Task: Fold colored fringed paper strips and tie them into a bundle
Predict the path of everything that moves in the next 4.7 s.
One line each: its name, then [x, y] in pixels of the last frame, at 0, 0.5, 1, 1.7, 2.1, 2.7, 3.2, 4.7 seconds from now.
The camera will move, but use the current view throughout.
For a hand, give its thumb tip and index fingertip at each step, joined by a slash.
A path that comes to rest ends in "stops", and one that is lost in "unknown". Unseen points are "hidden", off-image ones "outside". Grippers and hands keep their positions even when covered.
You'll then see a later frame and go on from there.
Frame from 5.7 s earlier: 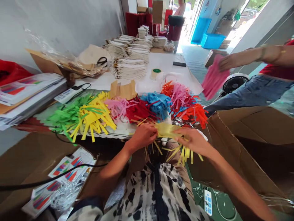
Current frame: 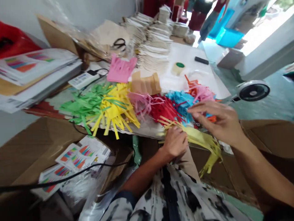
yellow fringed paper sheet: [195, 135] [193, 137] [200, 139] [197, 138] [196, 137] [198, 138] [196, 138] [203, 138]
left hand: [187, 138]/[185, 140] [185, 145]/[186, 145] [199, 150]/[201, 142] [191, 134]/[189, 135] [188, 135]/[188, 134] [195, 137]/[191, 135] [190, 134]/[187, 134] [201, 147]/[201, 140]
right hand: [193, 116]/[185, 114] [203, 149]/[195, 146] [205, 146]/[198, 144] [203, 136]/[206, 140] [202, 133]/[205, 139] [202, 133]/[204, 138] [202, 135]/[204, 137] [208, 147]/[203, 141]

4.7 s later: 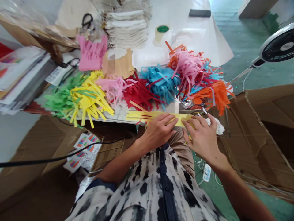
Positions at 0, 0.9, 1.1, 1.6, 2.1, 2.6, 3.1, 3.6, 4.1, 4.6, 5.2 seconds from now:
yellow fringed paper sheet: [180, 120] [174, 120] [174, 120] [172, 120] [171, 120] [176, 124] [174, 127] [174, 125] stops
left hand: [174, 129]/[176, 122] [165, 118]/[161, 120] [164, 116]/[160, 118] [167, 118]/[170, 115] [153, 117]/[155, 120] [174, 133]/[177, 129] [168, 129]/[170, 130] [165, 124]/[164, 124] [165, 123]/[163, 122] [158, 125]/[163, 125] [172, 124]/[171, 124]
right hand: [185, 129]/[182, 122] [186, 122]/[190, 125] [186, 122]/[190, 125] [183, 123]/[178, 119] [195, 131]/[187, 125] [180, 130]/[178, 124] [182, 131]/[179, 128] [186, 127]/[186, 128] [185, 124]/[189, 126] [188, 131]/[183, 126] [181, 126]/[181, 127]

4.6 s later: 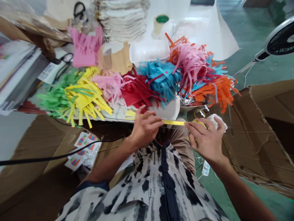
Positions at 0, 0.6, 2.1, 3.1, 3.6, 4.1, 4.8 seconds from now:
yellow fringed paper sheet: [175, 123] [177, 122] [173, 130] [149, 133] [125, 121] [106, 109] [104, 127]
left hand: [159, 123]/[164, 123] [173, 123]/[172, 123] [174, 132]/[171, 132] [162, 121]/[159, 119] [131, 110]/[132, 108] [101, 100]/[105, 101] [104, 127]/[110, 124]
right hand: [190, 130]/[185, 125] [183, 124]/[182, 125] [180, 131]/[175, 129] [158, 111]/[156, 111] [135, 63]/[138, 68] [152, 62]/[153, 60] [113, 121]/[104, 118]

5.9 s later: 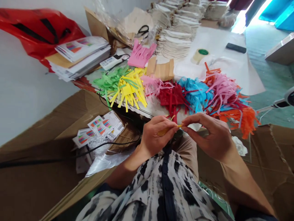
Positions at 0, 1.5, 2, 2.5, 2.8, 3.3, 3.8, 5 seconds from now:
yellow fringed paper sheet: [175, 127] [175, 131] [175, 134] [199, 130] [210, 111] [218, 71] [215, 80] [215, 80]
left hand: [179, 128]/[181, 129] [184, 131]/[183, 130] [188, 133]/[189, 132] [196, 133]/[193, 139] [193, 134]/[189, 138] [170, 115]/[170, 119] [127, 94]/[129, 93] [117, 92]/[120, 86]
right hand: [185, 127]/[184, 126] [188, 133]/[189, 126] [190, 131]/[190, 133] [203, 130]/[196, 128] [250, 95]/[238, 97] [213, 86]/[208, 80] [153, 92]/[149, 92] [125, 79]/[124, 81]

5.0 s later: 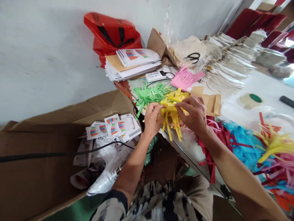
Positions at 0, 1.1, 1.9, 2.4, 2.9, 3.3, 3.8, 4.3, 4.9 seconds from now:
yellow fringed paper sheet: [170, 110] [176, 115] [224, 166] outside outside outside [256, 207] [234, 192] [248, 202]
left hand: [159, 113]/[166, 108] [162, 113]/[166, 111] [164, 117]/[166, 114] outside outside [288, 220]/[284, 200] [237, 210]/[249, 205] [218, 195]/[230, 191] [240, 209]/[242, 205]
right hand: [178, 106]/[174, 106] [189, 123]/[183, 117] unknown

